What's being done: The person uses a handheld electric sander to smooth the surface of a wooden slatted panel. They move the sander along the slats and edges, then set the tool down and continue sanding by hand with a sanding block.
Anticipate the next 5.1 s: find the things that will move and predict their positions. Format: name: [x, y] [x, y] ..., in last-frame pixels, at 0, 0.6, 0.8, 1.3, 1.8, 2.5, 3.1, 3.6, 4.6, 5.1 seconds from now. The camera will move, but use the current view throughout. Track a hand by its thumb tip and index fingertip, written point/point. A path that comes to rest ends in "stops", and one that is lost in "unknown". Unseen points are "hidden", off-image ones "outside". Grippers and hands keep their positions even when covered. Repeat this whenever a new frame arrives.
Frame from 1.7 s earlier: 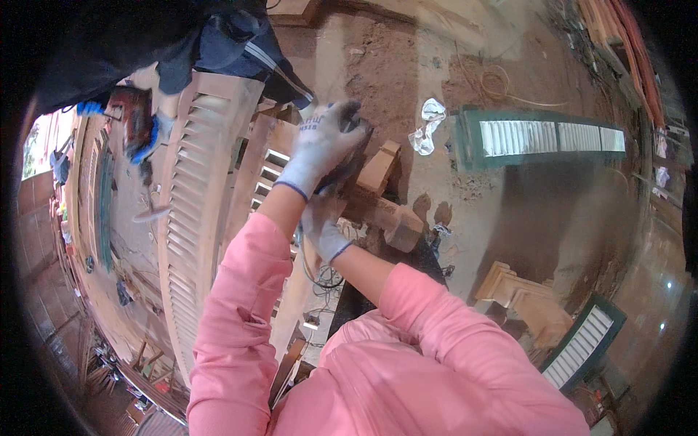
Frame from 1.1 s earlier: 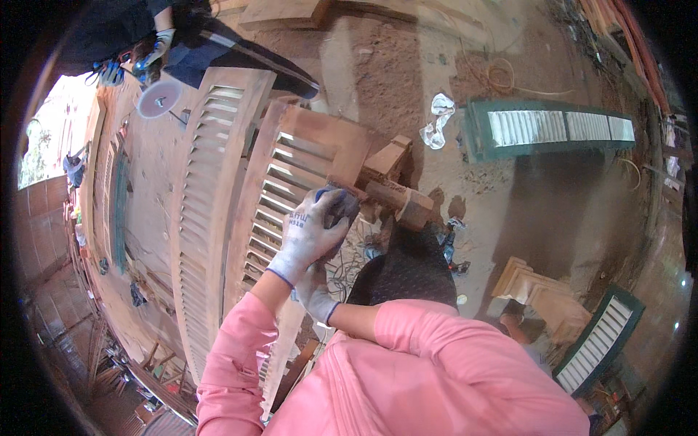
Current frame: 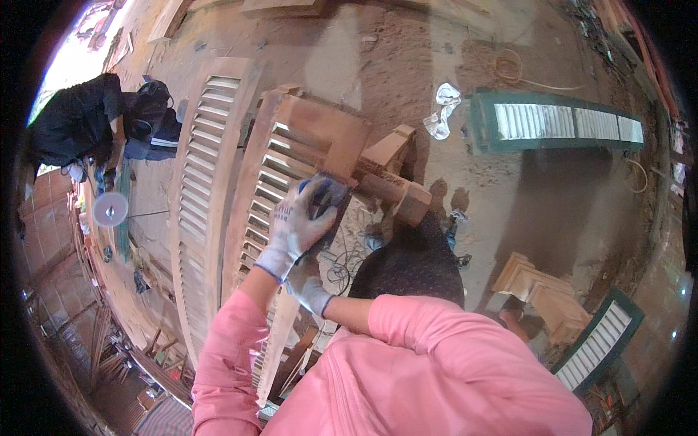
blue electric sander: [324, 213] [334, 166] [355, 133] [331, 192] [339, 190] [357, 142] [301, 213] [318, 187] [339, 183] [341, 177]
left hand: [333, 212]/[323, 180] [346, 155]/[341, 129] [368, 121]/[365, 99] [346, 194]/[339, 164] [354, 190]/[351, 161] [369, 133]/[362, 107] [310, 214]/[304, 187] [333, 178]/[322, 149] [356, 183]/[356, 155] [356, 178]/[353, 151]
right hand: [270, 259]/[277, 249] [273, 210]/[290, 198] [286, 173]/[300, 170] [274, 243]/[294, 225] [278, 234]/[308, 215] [291, 186]/[318, 170] [392, 213]/[409, 194] [298, 218]/[329, 158] [317, 208]/[338, 169] [316, 205]/[338, 162]

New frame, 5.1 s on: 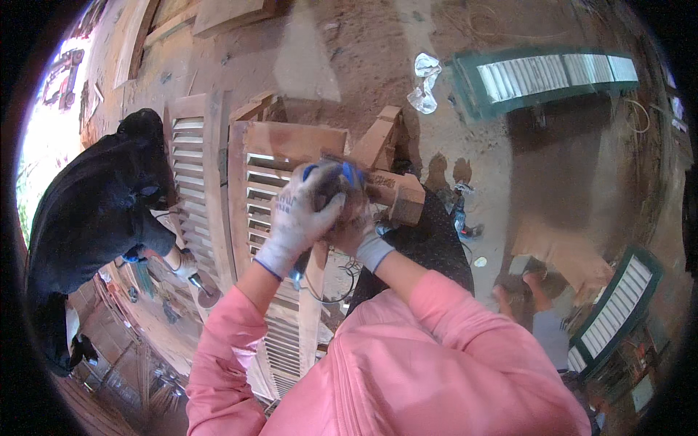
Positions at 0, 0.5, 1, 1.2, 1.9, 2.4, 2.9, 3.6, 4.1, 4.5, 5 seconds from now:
blue electric sander: [326, 194] [326, 191] [324, 200] [327, 167] [333, 157] [333, 169] [314, 246] [338, 135] [306, 265] [326, 204] [330, 151]
left hand: [340, 197]/[331, 168] [341, 193]/[334, 162] [337, 203]/[330, 173] [340, 162]/[333, 135] [345, 161]/[335, 135] [342, 167]/[335, 139] [325, 253]/[314, 223] [360, 117]/[345, 92] [313, 272]/[301, 248] [328, 204]/[319, 177] [314, 116]/[301, 110]
right hand: [309, 223]/[321, 177] [309, 223]/[322, 176] [308, 229]/[327, 178] [307, 200]/[328, 145] [307, 198]/[322, 149] [311, 201]/[323, 153] [328, 246]/[306, 230] [320, 170]/[327, 125] [315, 278]/[309, 246] [316, 241]/[319, 194] [341, 178]/[340, 124]

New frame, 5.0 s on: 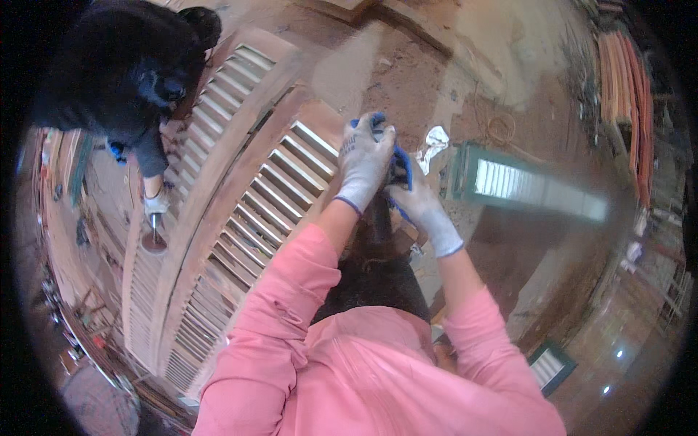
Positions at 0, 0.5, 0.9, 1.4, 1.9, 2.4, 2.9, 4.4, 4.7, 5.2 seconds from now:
blue electric sander: [381, 163] [362, 158] [315, 107] [361, 161] [324, 123] [352, 164] [340, 143] [326, 126] [361, 148] [335, 120]
wooden slatted panel: [254, 223] [254, 223] [254, 223] [254, 223] [247, 245] [259, 261] [256, 263] [262, 253] stops
left hand: [391, 131]/[377, 119] [413, 166]/[407, 153] [340, 79]/[337, 76] [407, 159]/[402, 141] [282, 254]/[289, 240] [304, 279]/[312, 268] [271, 237]/[248, 235] [353, 84]/[345, 89] [395, 123]/[384, 129] [363, 85]/[355, 86]
right hand: [380, 188]/[395, 148] [398, 205]/[399, 175] [338, 124]/[340, 104] [397, 188]/[395, 154] [344, 139]/[340, 115] [377, 192]/[374, 151] [361, 161]/[357, 139] [343, 141]/[341, 126] [391, 183]/[387, 154] [346, 149]/[353, 119]

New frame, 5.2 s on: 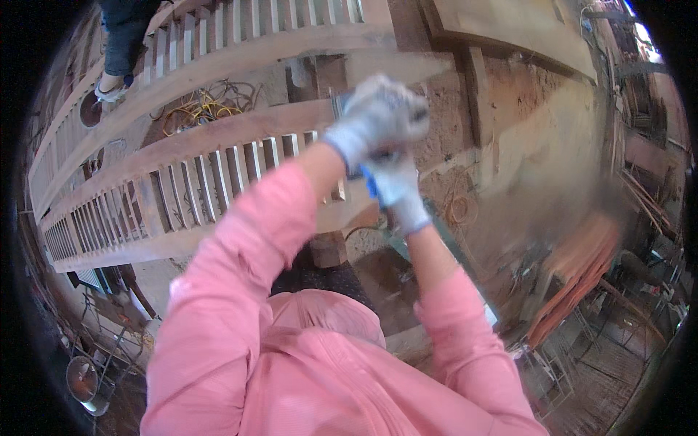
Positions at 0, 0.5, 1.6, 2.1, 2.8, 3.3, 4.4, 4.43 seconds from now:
blue electric sander: [369, 124] [379, 204] [384, 147] [376, 152] [357, 120] [355, 111] [378, 128] [376, 132]
left hand: [424, 125]/[415, 115] [429, 244]/[420, 235] [445, 157]/[437, 150] [441, 169]/[431, 161] [425, 117]/[416, 110] [422, 102]/[409, 97] [446, 138]/[437, 129] [445, 146]/[434, 136]
right hand: [355, 156]/[379, 131] [370, 255]/[385, 230] [381, 184]/[394, 171] [379, 201]/[396, 175] [364, 171]/[376, 143] [363, 148]/[374, 133] [381, 165]/[390, 143] [381, 172]/[390, 152]

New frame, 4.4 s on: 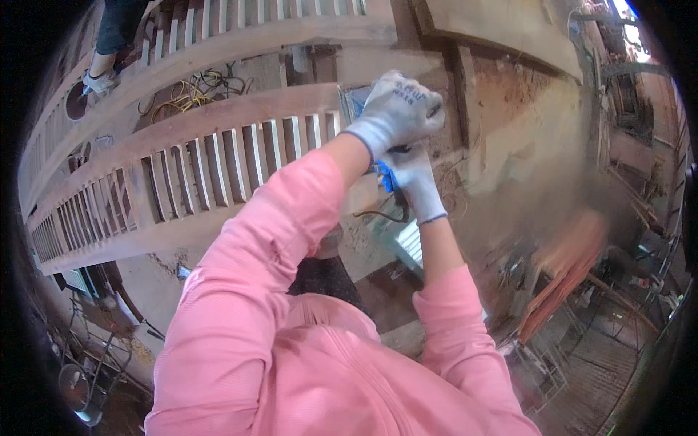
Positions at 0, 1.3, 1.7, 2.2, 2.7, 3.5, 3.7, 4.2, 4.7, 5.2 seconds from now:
blue electric sander: [374, 118] [365, 175] [361, 148] [363, 167] [363, 200] [335, 215] [332, 160] [325, 166] [339, 208] [333, 124]
left hand: [442, 128]/[431, 120] [427, 186]/[417, 179] [424, 151]/[417, 143] [425, 170]/[418, 162] [420, 222]/[409, 214] [391, 238]/[386, 226] [391, 179]/[383, 168] [385, 180]/[376, 171] [395, 231]/[387, 220] [392, 119]/[384, 111]
right hand: [379, 157]/[386, 138] [375, 218]/[386, 196] [374, 192]/[386, 173] [370, 206]/[388, 176] [366, 244]/[379, 216] [348, 264]/[363, 235] [345, 218]/[361, 193] [343, 217]/[356, 191] [351, 252]/[362, 226] [330, 165]/[345, 144]

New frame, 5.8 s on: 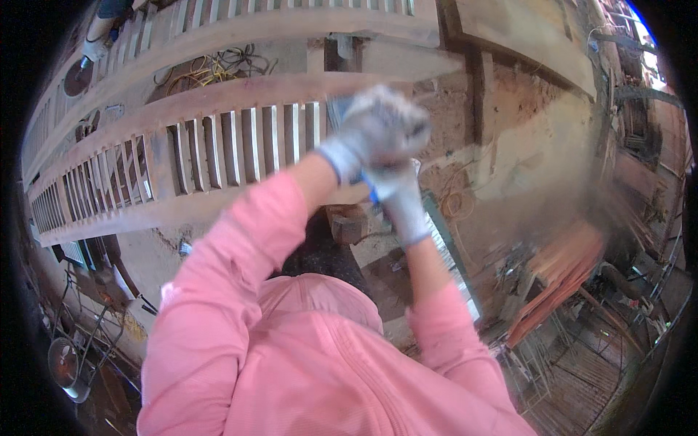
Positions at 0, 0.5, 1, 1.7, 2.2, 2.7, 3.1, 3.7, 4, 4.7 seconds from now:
blue electric sander: [363, 128] [360, 204] [346, 127] [329, 117] [315, 206] [309, 100] [309, 195] [306, 124] [322, 195] [316, 138]
left hand: [422, 139]/[414, 130] [413, 230]/[410, 217] [408, 131]/[399, 121] [384, 107]/[379, 94] [363, 237]/[362, 223] [359, 76]/[355, 64] [355, 230]/[356, 216] [359, 116]/[354, 102] [368, 226]/[366, 213] [369, 139]/[364, 127]
right hand: [362, 170]/[380, 148] [367, 246]/[378, 219] [338, 176]/[353, 157] [321, 149]/[341, 131] [321, 254]/[340, 227] [299, 125]/[318, 112] [310, 244]/[330, 217] [297, 154]/[317, 137] [322, 242]/[341, 215] [311, 180]/[331, 151]

